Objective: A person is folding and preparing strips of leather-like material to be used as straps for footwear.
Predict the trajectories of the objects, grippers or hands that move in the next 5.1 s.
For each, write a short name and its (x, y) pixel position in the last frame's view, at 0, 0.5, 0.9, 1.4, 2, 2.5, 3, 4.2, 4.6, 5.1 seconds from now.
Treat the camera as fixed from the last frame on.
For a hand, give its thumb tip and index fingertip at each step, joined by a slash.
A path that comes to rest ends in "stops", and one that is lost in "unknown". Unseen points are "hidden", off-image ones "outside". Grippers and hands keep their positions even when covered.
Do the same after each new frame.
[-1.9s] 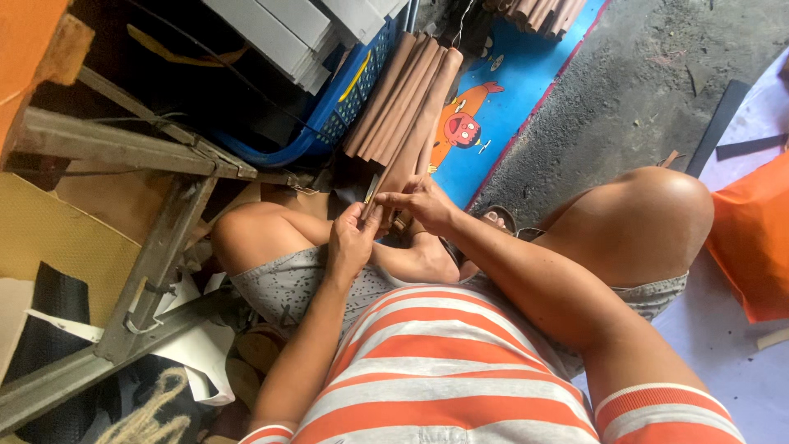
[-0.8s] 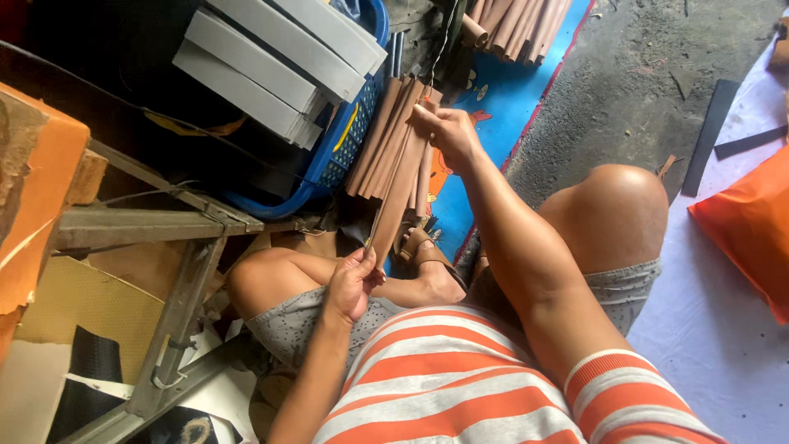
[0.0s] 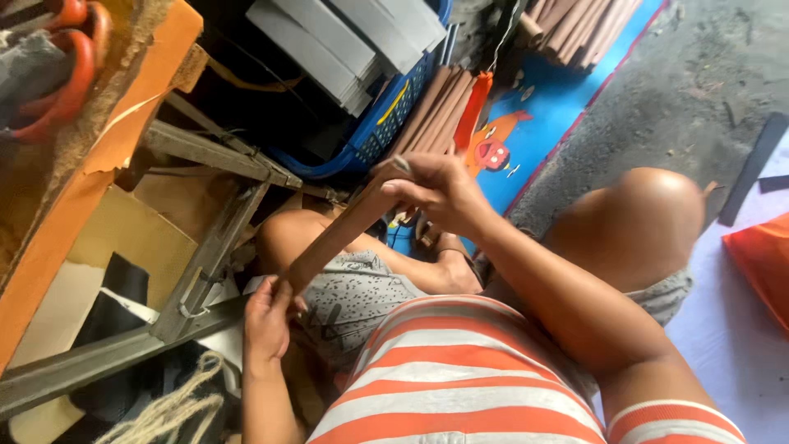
tan leather strap: (341, 232) (554, 183) (611, 194) (596, 194) (573, 206) (561, 204) (551, 200) (551, 208) (566, 201) (576, 193)
left hand: (288, 282)/(290, 290) (430, 165)/(414, 158) (502, 165)/(485, 150) (511, 171)/(491, 134) (507, 198)/(491, 197) (488, 187)/(481, 193) (462, 178)/(460, 179) (456, 189)/(448, 188) (482, 184)/(472, 186) (502, 198)/(491, 206)
right hand: (384, 186)/(388, 192) (694, 196)/(686, 171) (748, 225)/(738, 215) (719, 234)/(722, 222) (634, 212)/(655, 205) (633, 214)/(645, 219) (656, 208)/(661, 211) (671, 219)/(691, 222) (665, 207)/(673, 211) (637, 207)/(646, 210)

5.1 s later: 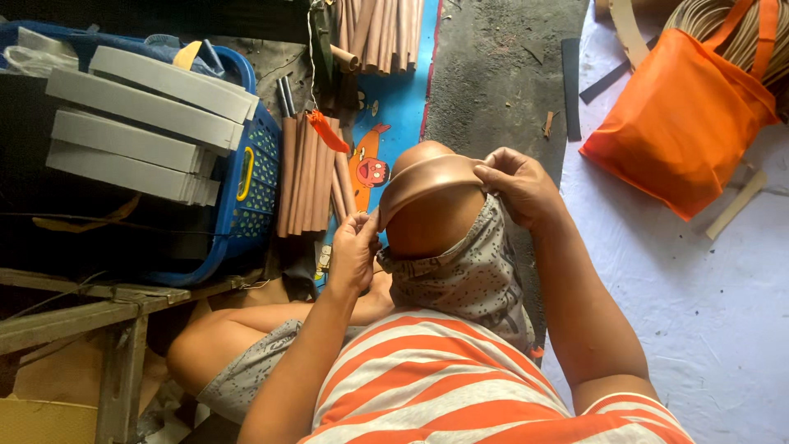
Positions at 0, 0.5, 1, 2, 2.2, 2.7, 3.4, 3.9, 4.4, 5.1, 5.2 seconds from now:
tan leather strap: (429, 179) (431, 184) (431, 187) (418, 203) (421, 194) (414, 193) (411, 190) (429, 195) (400, 171) (274, 185) (279, 194)
left hand: (378, 211)/(374, 221) (379, 204)/(376, 219) (383, 206)/(379, 213) (313, 229)/(308, 236) (310, 221)/(306, 226) (319, 210)/(316, 215) (290, 217)/(295, 232) (328, 217)/(329, 219) (287, 206)/(291, 197) (242, 172)/(242, 184) (241, 169)/(237, 182)
right hand: (473, 170)/(482, 168) (482, 170)/(485, 170) (481, 172)/(487, 168) (512, 166)/(520, 169) (524, 153)/(533, 154) (500, 157)/(501, 149) (533, 148)/(524, 169) (529, 153)/(526, 172) (513, 127)/(515, 149) (298, 201)/(306, 199) (299, 201)/(310, 204)

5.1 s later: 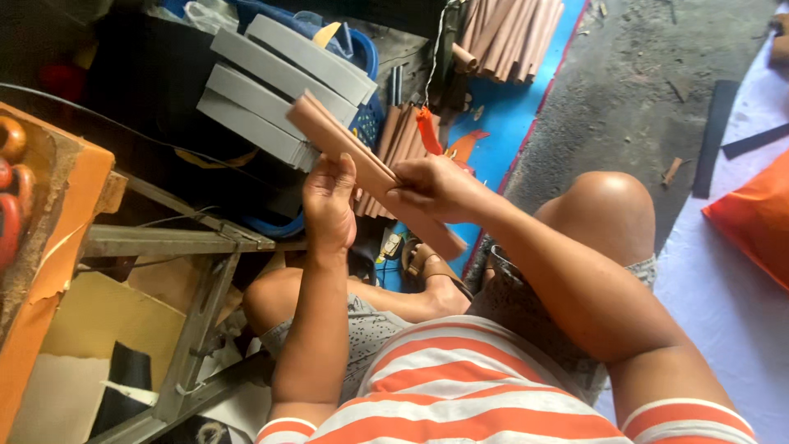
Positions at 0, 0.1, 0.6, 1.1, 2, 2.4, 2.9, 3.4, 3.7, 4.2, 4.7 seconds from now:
tan leather strap: (376, 176) (378, 185) (398, 198) (376, 188) (377, 165) (383, 180) (383, 183) (389, 176) (386, 212) (357, 196) (326, 144)
left hand: (352, 158)/(349, 169) (353, 155)/(346, 166) (374, 150)/(372, 143) (307, 119)/(328, 116) (383, 166)/(378, 163) (379, 175)/(380, 168) (376, 180)/(377, 177) (388, 185)/(382, 175) (386, 175)/(377, 172) (296, 131)/(292, 133) (335, 140)/(325, 130)
right hand: (393, 197)/(400, 196) (393, 196)/(402, 201) (380, 175)/(385, 190) (374, 178)/(397, 194) (380, 167)/(377, 168) (380, 173)/(372, 152) (386, 176)/(381, 173) (396, 176)/(405, 171) (391, 160)/(397, 127) (382, 216)/(391, 222) (393, 194)/(393, 199)

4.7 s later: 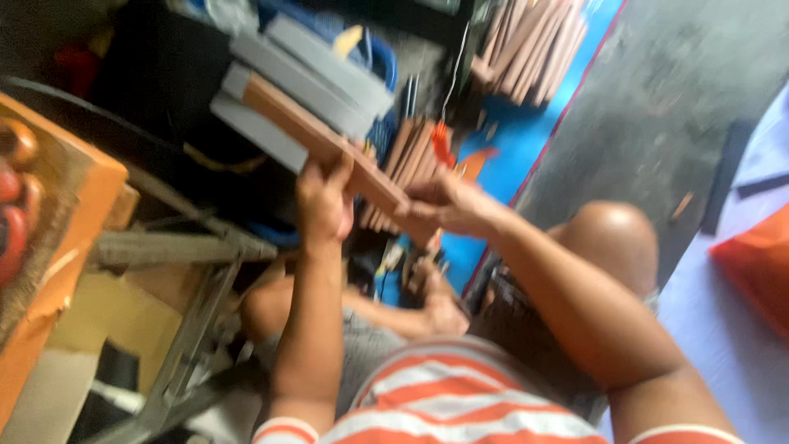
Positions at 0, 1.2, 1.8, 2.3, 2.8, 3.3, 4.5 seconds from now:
tan leather tube: hidden (429, 199) (429, 199) (438, 194) (509, 132) (453, 183) (455, 181)
left hand: (348, 150)/(339, 138) (372, 249)/(377, 243) (417, 202)/(415, 206) (435, 225)/(431, 224) (489, 184)/(483, 183) (453, 152)/(448, 132) (421, 156)/(451, 119)
right hand: (403, 209)/(402, 214) (454, 33)/(459, 28) (443, 125)/(454, 121) (481, 139)/(499, 137) (491, 111)/(494, 116) (431, 160)/(440, 148) (441, 152)/(443, 158)

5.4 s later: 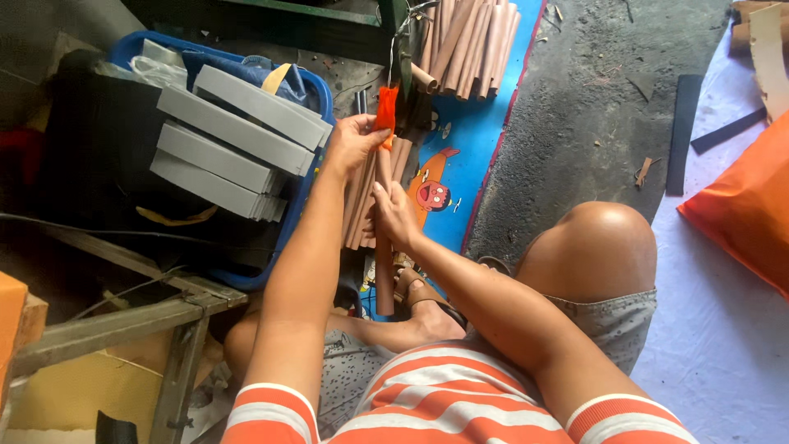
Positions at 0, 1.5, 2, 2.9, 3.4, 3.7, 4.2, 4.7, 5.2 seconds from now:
tan leather tube: (383, 231) (380, 66) (372, 72) (374, 73) (376, 76) (374, 78) (396, 74) (391, 79) (381, 84)
orange fabric strip on a wire: (386, 115) (363, 135) (366, 146) (369, 145) (380, 181) (366, 141) (377, 150) (388, 158) (399, 167)
gray stiffener strip: (264, 105) (264, 105) (264, 105) (264, 105) (264, 105) (264, 105) (264, 105) (248, 97) (470, 71)
left hand: (396, 131)/(391, 120) (375, 65)/(358, 57) (381, 191)/(375, 189) (382, 177)/(361, 175) (399, 213)/(387, 212) (379, 169)/(352, 156) (394, 165)/(391, 161) (392, 145)/(390, 148) (383, 150)/(388, 146)
right hand: (376, 183)/(374, 196) (365, 90)/(377, 105) (361, 89)/(361, 101) (366, 86)/(379, 105) (368, 89)/(367, 106) (366, 90)/(371, 110) (337, 102)/(349, 84) (309, 106)/(308, 95) (468, 80)/(488, 39)

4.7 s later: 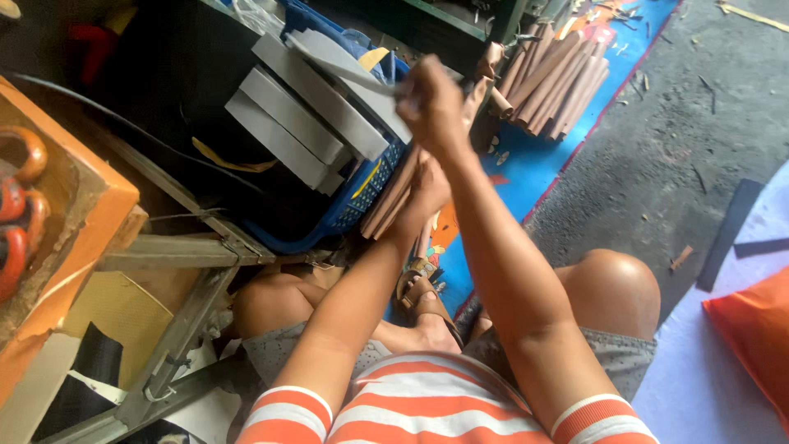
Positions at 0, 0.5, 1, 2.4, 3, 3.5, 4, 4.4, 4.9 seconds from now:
orange fabric strip on a wire: (449, 170) (456, 182) (452, 192) (437, 185) (439, 181) stops
gray stiffener strip: (351, 74) (564, 116) (464, 199) (452, 206) (450, 201) (448, 202) (438, 206) stops
left hand: (455, 159)/(450, 161) (448, 162)/(454, 159) (461, 158)/(459, 169) (446, 165)/(449, 160) (442, 161)/(445, 161) (432, 147)/(432, 149) (433, 149)/(433, 152) (460, 160)/(446, 166) (450, 155)/(443, 155)
right hand: (405, 100)/(411, 90) (557, 123)/(591, 91) (445, 170)/(441, 170) (430, 181)/(439, 175) (454, 159)/(460, 160) (441, 178)/(441, 177) (441, 181)/(439, 177) (432, 181)/(437, 179) (446, 180)/(452, 183)

